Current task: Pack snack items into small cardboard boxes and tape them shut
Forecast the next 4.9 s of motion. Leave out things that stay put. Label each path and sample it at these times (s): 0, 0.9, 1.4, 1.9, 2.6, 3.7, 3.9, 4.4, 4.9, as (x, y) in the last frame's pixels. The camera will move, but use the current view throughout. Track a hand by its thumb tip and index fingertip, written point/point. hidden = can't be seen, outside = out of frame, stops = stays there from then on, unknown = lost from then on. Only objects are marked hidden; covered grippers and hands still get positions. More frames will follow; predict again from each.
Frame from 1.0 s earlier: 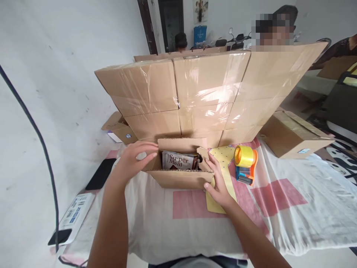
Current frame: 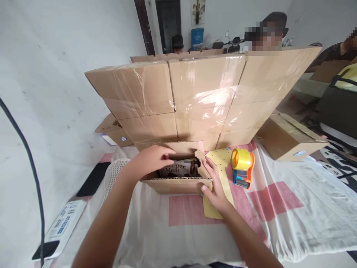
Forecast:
orange and blue tape dispenser with yellow roll: (242, 167) (242, 167) (242, 167) (240, 169) (237, 172) (251, 166) (258, 163) (264, 166) (263, 169)
left hand: (172, 160)/(174, 159) (154, 169)/(156, 147) (183, 181)/(178, 164) (182, 181)/(177, 161) (222, 193)/(228, 181) (244, 175)/(242, 181) (251, 180)/(247, 184) (254, 185)/(249, 188) (250, 191)/(247, 196)
right hand: (201, 184)/(203, 163) (198, 168)/(206, 145) (199, 168)/(194, 164) unknown

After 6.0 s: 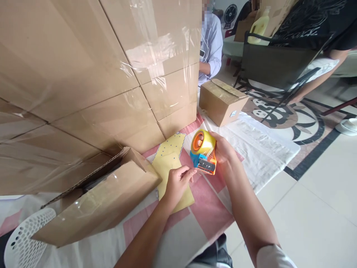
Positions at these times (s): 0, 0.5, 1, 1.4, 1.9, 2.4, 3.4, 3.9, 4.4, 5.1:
small brown cardboard box: (100, 199) (100, 199) (100, 199) (100, 199) (100, 199) (100, 199) (92, 208) (92, 206) (95, 202) (60, 243)
orange and blue tape dispenser with yellow roll: (204, 151) (222, 133) (201, 155) (210, 140) stops
strip of clear tape: (196, 168) (192, 177) (199, 173) (190, 168) (181, 163) (159, 189) (42, 204) (50, 193) (58, 202) outside
left hand: (195, 170)/(193, 180) (191, 169)/(184, 183) (193, 173)/(187, 183) (190, 169)/(188, 177) (179, 164)/(183, 165) (158, 194)/(161, 178) (99, 213)/(79, 202) (97, 215)/(77, 207) (98, 216)/(79, 204) (80, 233)/(27, 239)
right hand: (207, 130)/(205, 135) (223, 128)/(220, 127) (205, 132)/(207, 140) (215, 126)/(208, 130) (210, 131)/(217, 143) (155, 191)/(161, 197) (29, 210)/(67, 199) (37, 190)/(70, 190) (47, 201)/(74, 196) outside/(24, 241)

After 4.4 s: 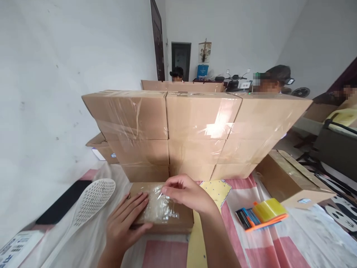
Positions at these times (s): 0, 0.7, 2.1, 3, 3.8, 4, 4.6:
small brown cardboard box: (162, 208) (147, 229) (123, 232) stops
strip of clear tape: (158, 196) (131, 206) (131, 209) (132, 213) (134, 201) (130, 200) (121, 197)
left hand: (152, 221)/(149, 201) (143, 228)/(123, 205) (126, 217)/(121, 213) (124, 221)/(120, 220) (126, 221)/(120, 221) (123, 216)/(115, 220) (109, 213)/(102, 218)
right hand: (159, 192)/(163, 196) (135, 207)/(137, 210) (139, 194)/(143, 207) (138, 197)/(138, 191) (141, 187)/(135, 182) (138, 185)/(130, 180) (134, 177)/(128, 169)

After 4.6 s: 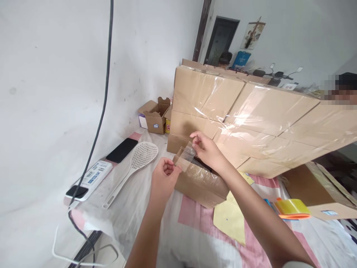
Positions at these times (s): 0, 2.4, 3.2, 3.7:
strip of clear tape: (185, 157) (180, 153) (180, 159) (178, 164)
right hand: (194, 145)/(190, 139) (185, 146)/(185, 136) (183, 152)/(184, 145) (180, 154)/(183, 149)

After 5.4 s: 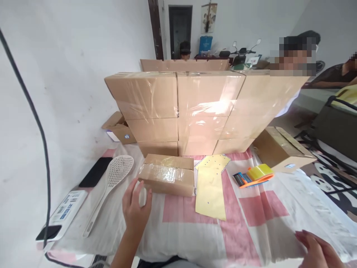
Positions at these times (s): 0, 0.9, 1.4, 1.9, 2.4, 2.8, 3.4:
left hand: (150, 190)/(143, 181) (146, 183)/(144, 177) (146, 183)/(146, 179) (146, 183)/(147, 180) (145, 183)/(145, 180) (145, 185)/(144, 179) (146, 186)/(142, 183)
right hand: (305, 236)/(304, 233) (226, 154)/(228, 154) (222, 153)/(226, 153) (225, 154)/(227, 154) (207, 178)/(208, 173) (204, 180)/(204, 175) (205, 185)/(208, 176)

